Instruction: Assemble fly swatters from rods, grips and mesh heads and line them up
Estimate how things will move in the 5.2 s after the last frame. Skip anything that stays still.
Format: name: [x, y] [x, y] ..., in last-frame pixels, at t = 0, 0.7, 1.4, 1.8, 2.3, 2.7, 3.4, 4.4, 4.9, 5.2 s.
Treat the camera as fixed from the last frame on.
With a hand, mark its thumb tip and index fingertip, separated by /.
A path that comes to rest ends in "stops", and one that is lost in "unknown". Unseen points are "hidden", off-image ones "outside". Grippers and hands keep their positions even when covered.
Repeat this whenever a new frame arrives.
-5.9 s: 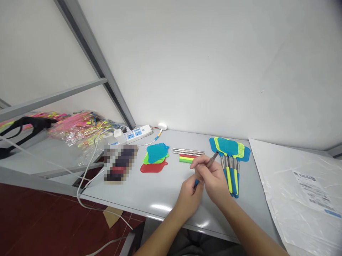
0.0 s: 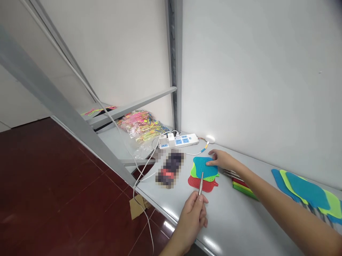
telescopic metal rod: [201, 186] [249, 198] [280, 229] [287, 234] [317, 251] outside outside outside outside hidden
blue mesh swatter head: [205, 166] [319, 180] outside outside outside outside hidden hidden hidden hidden
left hand: [202, 193]/[206, 203] [248, 206]/[247, 220] [270, 230]/[269, 226] [277, 233]/[277, 231] [308, 253]/outside outside outside outside outside outside
right hand: [207, 163]/[209, 154] [315, 184]/[310, 191] outside outside outside outside unknown

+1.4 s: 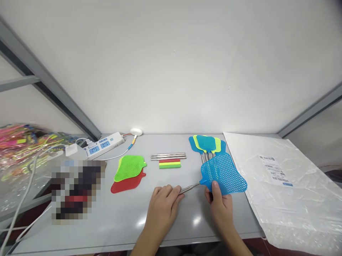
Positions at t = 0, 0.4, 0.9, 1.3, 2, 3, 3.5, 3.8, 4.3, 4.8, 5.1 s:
telescopic metal rod: [187, 188] [187, 191] [199, 192] [212, 207] outside outside outside outside outside outside outside
blue mesh swatter head: [223, 174] [224, 174] [235, 175] [248, 191] outside hidden hidden hidden hidden hidden hidden
left hand: [180, 195]/[182, 191] [180, 195]/[183, 192] [192, 198]/[191, 204] [209, 210]/[212, 212] outside outside outside outside outside outside outside
right hand: [213, 182]/[211, 197] [209, 185]/[211, 197] [219, 183]/[224, 202] [215, 197]/[211, 201] [275, 237]/[283, 255] outside outside outside outside outside outside

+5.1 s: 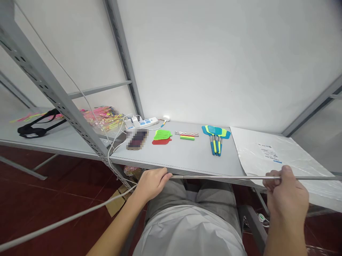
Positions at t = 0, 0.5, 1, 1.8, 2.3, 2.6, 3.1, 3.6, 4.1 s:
blue grip: [146, 174] [158, 176] [187, 185] [163, 176] [178, 181] [181, 182] [183, 179] [216, 169] [225, 149]
telescopic metal rod: [235, 177] [247, 179] [249, 174] [212, 173] [203, 175] [205, 174] [198, 175] [231, 157] [227, 134]
blue mesh swatter head: hidden hidden [333, 160] [300, 167] [252, 164] [251, 161] [241, 167] [256, 140] [226, 123]
left hand: [170, 174]/[164, 181] [147, 160]/[154, 167] [176, 173]/[185, 183] [162, 166]/[158, 176] [178, 176]/[170, 186] [181, 176]/[176, 187] [183, 171]/[183, 178] [212, 161]/[213, 165] [186, 140]/[187, 140]
right hand: [281, 167]/[281, 183] [284, 172]/[269, 171] [217, 172]/[201, 172] [269, 162]/[249, 158] [219, 166]/[205, 157] [245, 163]/[242, 157] [222, 170]/[213, 175] [220, 163]/[217, 168] [224, 136]/[228, 143]

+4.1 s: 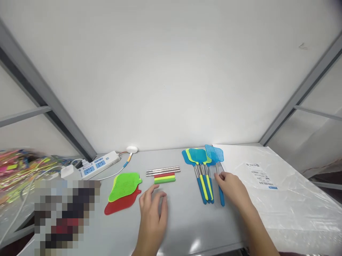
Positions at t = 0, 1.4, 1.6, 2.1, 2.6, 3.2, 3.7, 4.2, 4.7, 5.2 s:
blue grip: [222, 196] [211, 187] [211, 188] [211, 189] [209, 188] hidden hidden hidden [210, 190] [210, 190]
telescopic metal rod: [219, 170] [204, 166] [204, 166] [204, 167] [201, 167] hidden hidden hidden hidden hidden
blue mesh swatter head: [215, 154] [199, 153] [199, 153] [199, 154] [198, 155] stops
green grip: [165, 181] [165, 181] [165, 181] [165, 181] [165, 181] [169, 189] [172, 203] [173, 211] [176, 208] [177, 209]
telescopic metal rod: [163, 169] [163, 169] [163, 169] [163, 169] [163, 169] [162, 172] [166, 160] [190, 178] [182, 182] [186, 184]
left hand: [164, 200]/[168, 196] [168, 195]/[172, 195] [169, 194]/[172, 195] [169, 194]/[172, 194] [166, 198]/[171, 199] [172, 203]/[169, 193] [164, 211]/[167, 204] [174, 216]/[174, 213] [174, 214]/[179, 216] [175, 213]/[181, 211]
right hand: [216, 174]/[223, 186] [206, 168]/[211, 179] [206, 169]/[212, 181] [206, 172]/[212, 183] [202, 171]/[211, 180] [164, 170]/[166, 171] [167, 163]/[167, 163] [178, 182]/[178, 183] [169, 186]/[167, 191] [174, 187]/[171, 192]

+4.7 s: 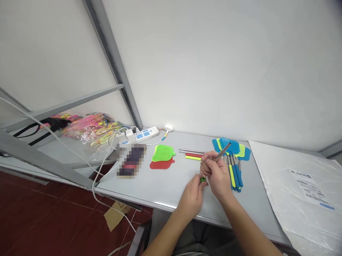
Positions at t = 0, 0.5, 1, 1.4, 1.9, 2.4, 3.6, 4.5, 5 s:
green grip: [202, 181] [202, 181] [202, 181] [200, 181] hidden hidden [202, 184] [213, 179] [186, 178]
telescopic metal rod: [217, 158] [221, 160] [210, 168] [209, 165] [204, 171] [204, 172] [217, 173] hidden hidden
left hand: [202, 182]/[206, 185] [203, 182]/[207, 183] [202, 181]/[206, 180] [203, 180]/[206, 183] [203, 186]/[210, 186] [203, 186]/[210, 187] [204, 186]/[207, 188] [203, 188]/[203, 193] [190, 175]/[191, 181]
right hand: [206, 158]/[204, 160] [209, 160]/[207, 162] [204, 162]/[200, 157] [200, 155]/[196, 163] [192, 164]/[190, 174] [193, 165]/[193, 176] [211, 162]/[206, 170] [236, 153]/[237, 158] [196, 148]/[191, 155]

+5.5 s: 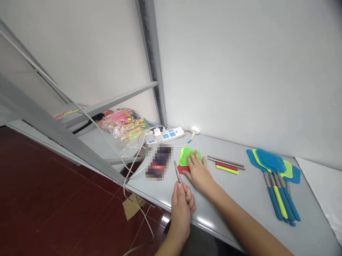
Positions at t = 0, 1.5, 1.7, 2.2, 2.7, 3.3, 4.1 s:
telescopic metal rod: [177, 173] [208, 122] [247, 139] [255, 171] stops
green mesh swatter head: [190, 156] [246, 154] [291, 145] [305, 154] [289, 158] [290, 159] [287, 160]
left hand: [180, 182]/[186, 193] [215, 130]/[216, 139] [249, 147]/[243, 155] [250, 175]/[247, 186] [250, 175]/[247, 188] [251, 176]/[249, 188] [251, 174]/[250, 187]
right hand: [184, 170]/[187, 157] [251, 147]/[249, 144] [300, 144]/[298, 148] [324, 158]/[312, 157] [302, 162]/[293, 161] [307, 163]/[296, 161] [283, 161]/[279, 166]

